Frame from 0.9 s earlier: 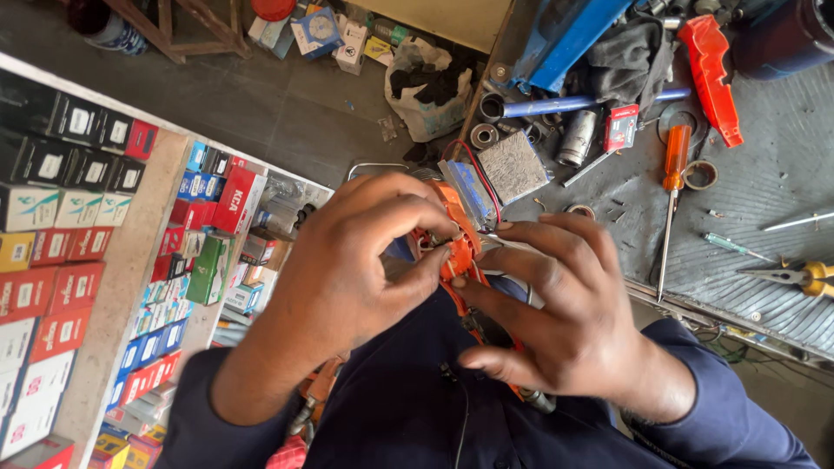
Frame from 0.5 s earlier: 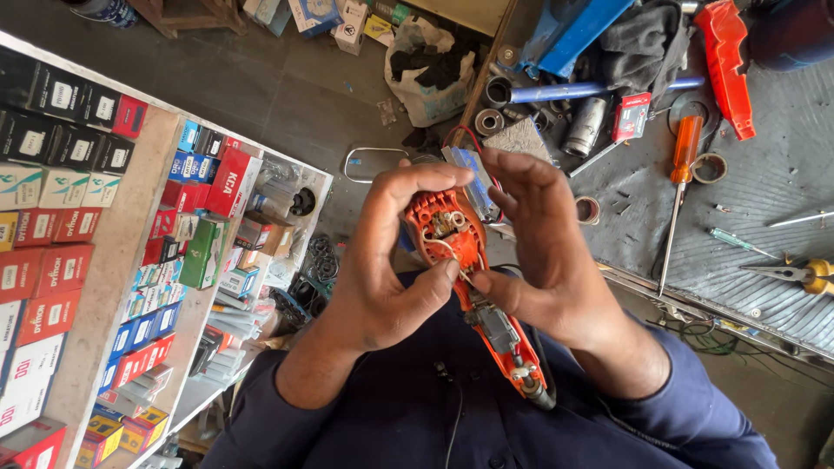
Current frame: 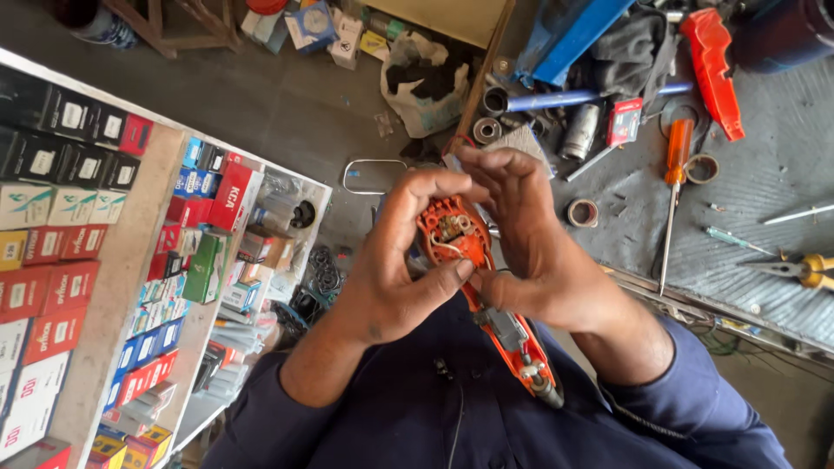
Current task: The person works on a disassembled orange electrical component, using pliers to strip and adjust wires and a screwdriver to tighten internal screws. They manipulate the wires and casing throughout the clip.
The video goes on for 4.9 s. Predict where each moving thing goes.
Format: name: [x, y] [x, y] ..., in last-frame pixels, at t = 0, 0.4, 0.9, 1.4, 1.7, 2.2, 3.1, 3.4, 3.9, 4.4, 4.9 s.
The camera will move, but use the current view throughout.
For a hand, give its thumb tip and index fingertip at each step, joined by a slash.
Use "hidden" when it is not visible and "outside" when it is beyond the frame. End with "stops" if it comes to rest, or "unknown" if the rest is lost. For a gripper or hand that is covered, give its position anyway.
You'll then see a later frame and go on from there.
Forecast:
open orange power tool body with wiring and cord: [480, 292] [477, 288] [468, 277] [469, 282] [473, 294] [466, 281] [473, 290] [461, 281] [460, 264] [474, 270] [460, 270]
orange plastic handle cover: [713, 72] [713, 72] [713, 72] [713, 72] [713, 72] [713, 72] [713, 72] [713, 72] [724, 64] [726, 82] [527, 303]
left hand: [464, 264]/[453, 188] [446, 255]/[460, 167] [437, 250]/[468, 198] [433, 253]/[449, 241] [432, 251]/[448, 244] [421, 259]/[462, 214] [434, 238]/[461, 212] [417, 221]/[453, 189] [363, 191]/[442, 176] [373, 192]/[447, 173] [390, 234]/[449, 174]
right hand: [480, 284]/[485, 152] [480, 284]/[488, 143] [464, 285]/[499, 152] [486, 345]/[535, 293] [460, 343]/[501, 318] [448, 320]/[503, 287] [592, 315]/[614, 293] [615, 292]/[628, 279] [727, 96]/[783, 74] [719, 122]/[729, 109] [533, 374]/[570, 320]

